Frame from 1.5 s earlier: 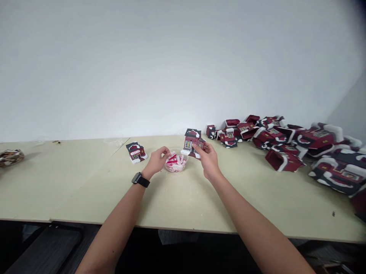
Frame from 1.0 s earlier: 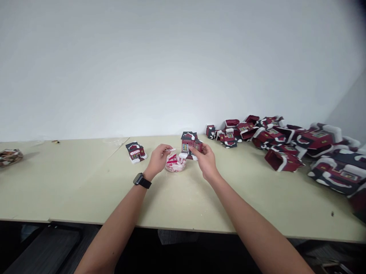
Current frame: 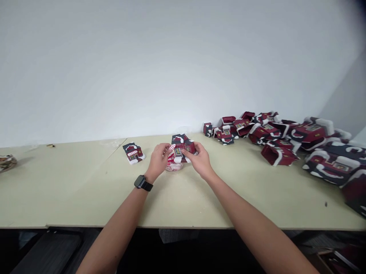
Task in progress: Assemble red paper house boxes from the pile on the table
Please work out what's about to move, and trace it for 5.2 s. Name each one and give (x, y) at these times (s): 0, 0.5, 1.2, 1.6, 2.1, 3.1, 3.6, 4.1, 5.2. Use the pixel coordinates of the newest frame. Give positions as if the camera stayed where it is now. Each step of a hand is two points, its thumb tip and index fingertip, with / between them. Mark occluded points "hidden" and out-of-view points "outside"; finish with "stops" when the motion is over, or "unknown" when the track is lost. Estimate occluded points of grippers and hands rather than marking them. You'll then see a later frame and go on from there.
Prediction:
red paper house box: (134, 154) (134, 154) (130, 152) (108, 157) (55, 173) outside stops
red and white striped paper awning: (170, 149) (172, 149) hidden hidden hidden (155, 135) (170, 149) (177, 150) (178, 148)
left hand: (169, 149)/(171, 148) (173, 152)/(173, 149) (149, 151)/(149, 156) (126, 161)/(129, 164) (79, 175)/(82, 178) (153, 136)/(159, 137) (167, 152)/(173, 147) (175, 152)/(178, 149) (174, 153)/(178, 149)

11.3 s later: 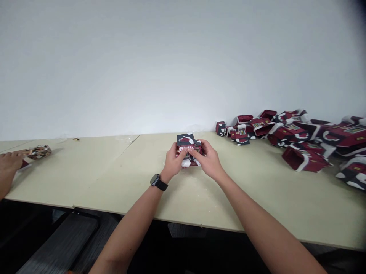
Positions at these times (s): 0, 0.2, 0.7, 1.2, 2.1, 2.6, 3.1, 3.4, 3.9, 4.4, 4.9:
red paper house box: (189, 150) (189, 150) (183, 147) (161, 140) (162, 147) stops
red paper house box: (305, 158) (305, 158) (305, 158) (305, 158) (305, 158) (306, 154) (263, 141) (239, 134) (183, 136) (172, 138) (190, 149)
red and white striped paper awning: (186, 148) (187, 149) (182, 148) (164, 140) (163, 147) (163, 147) hidden hidden hidden hidden hidden
left hand: (187, 146)/(185, 145) (187, 146)/(185, 145) (183, 147)/(177, 141) (164, 140)/(155, 138) (165, 146)/(155, 146) (165, 146)/(155, 146) (165, 148)/(155, 145) (162, 144)/(150, 138) (176, 143)/(174, 137) (168, 137)/(171, 139) (183, 145)/(185, 147)
right hand: (189, 149)/(193, 143) (189, 148)/(193, 143) (193, 145)/(197, 135) (195, 145)/(198, 137) (273, 146)/(302, 147) (267, 137)/(279, 131) unknown

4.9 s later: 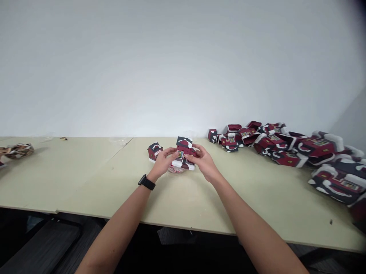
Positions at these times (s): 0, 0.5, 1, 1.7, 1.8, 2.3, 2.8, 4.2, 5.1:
red paper house box: (184, 154) (204, 143) (201, 145) (185, 151) (187, 151) (191, 149) (193, 148) (192, 149) (189, 151)
left hand: (177, 150)/(179, 151) (181, 161)/(180, 159) (173, 153)/(175, 155) (178, 147)/(177, 154) (179, 147)/(178, 155) (179, 148)/(176, 153) (175, 147)/(175, 152) (172, 148)/(168, 148) (179, 153)/(174, 149)
right hand: (186, 154)/(189, 145) (203, 142)/(212, 141) (199, 144)/(208, 142) (183, 156)/(190, 147) (183, 156)/(192, 146) (187, 153)/(198, 145) (188, 152)/(200, 145) (188, 153)/(200, 144) (185, 156)/(196, 146)

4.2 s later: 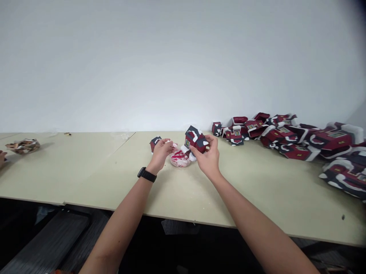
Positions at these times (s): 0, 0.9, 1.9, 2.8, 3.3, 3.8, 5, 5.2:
red paper house box: (156, 145) (156, 145) (156, 145) (156, 145) (108, 152) (72, 162) (18, 154) (18, 154)
red paper house box: (196, 142) (192, 144) (189, 145) (193, 147) (192, 149) (191, 150) (188, 153) (188, 153)
red and white striped paper awning: (174, 145) (180, 148) (182, 149) (190, 144) (189, 146) (189, 147) (186, 151) (186, 151)
left hand: (174, 141)/(170, 142) (182, 146)/(176, 143) (183, 146)/(177, 146) (161, 144)/(153, 132) (112, 149)/(103, 151) (71, 149)/(61, 148) (187, 148)/(185, 147) (186, 149)/(186, 146)
right hand: (191, 146)/(204, 138) (188, 150)/(199, 139) (185, 152)/(195, 140) (188, 145)/(195, 137) (188, 147)/(194, 139) (188, 147)/(194, 140) (185, 151)/(187, 141) (186, 151)/(187, 141)

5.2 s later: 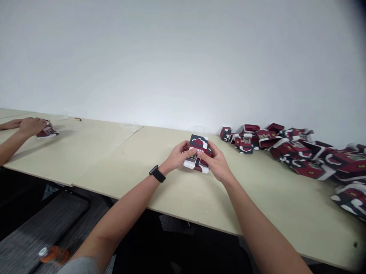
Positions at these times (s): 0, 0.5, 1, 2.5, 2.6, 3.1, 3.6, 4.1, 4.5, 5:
red paper house box: (198, 154) (197, 155) (168, 133) (151, 140) stops
red paper house box: (245, 143) (245, 143) (245, 143) (245, 143) (245, 143) (245, 143) (241, 141) (238, 143) (220, 137) (211, 142)
red and white striped paper awning: (196, 151) (195, 153) (170, 133) hidden hidden hidden hidden hidden hidden (156, 140)
left hand: (198, 149)/(196, 146) (198, 151)/(195, 148) (171, 132)/(163, 131) (158, 142)/(150, 131) (159, 142)/(151, 131) (158, 143)/(151, 131) (158, 141)/(151, 132) (158, 137)/(152, 132) (173, 139)/(165, 126) (191, 148)/(186, 132)
right hand: (197, 151)/(198, 141) (197, 152)/(197, 143) (208, 144)/(208, 139) (226, 150)/(228, 145) (225, 151)/(227, 145) (227, 147)/(231, 141) (233, 142)/(248, 134) (236, 144)/(251, 136) (224, 135)/(234, 130) (205, 147)/(215, 131)

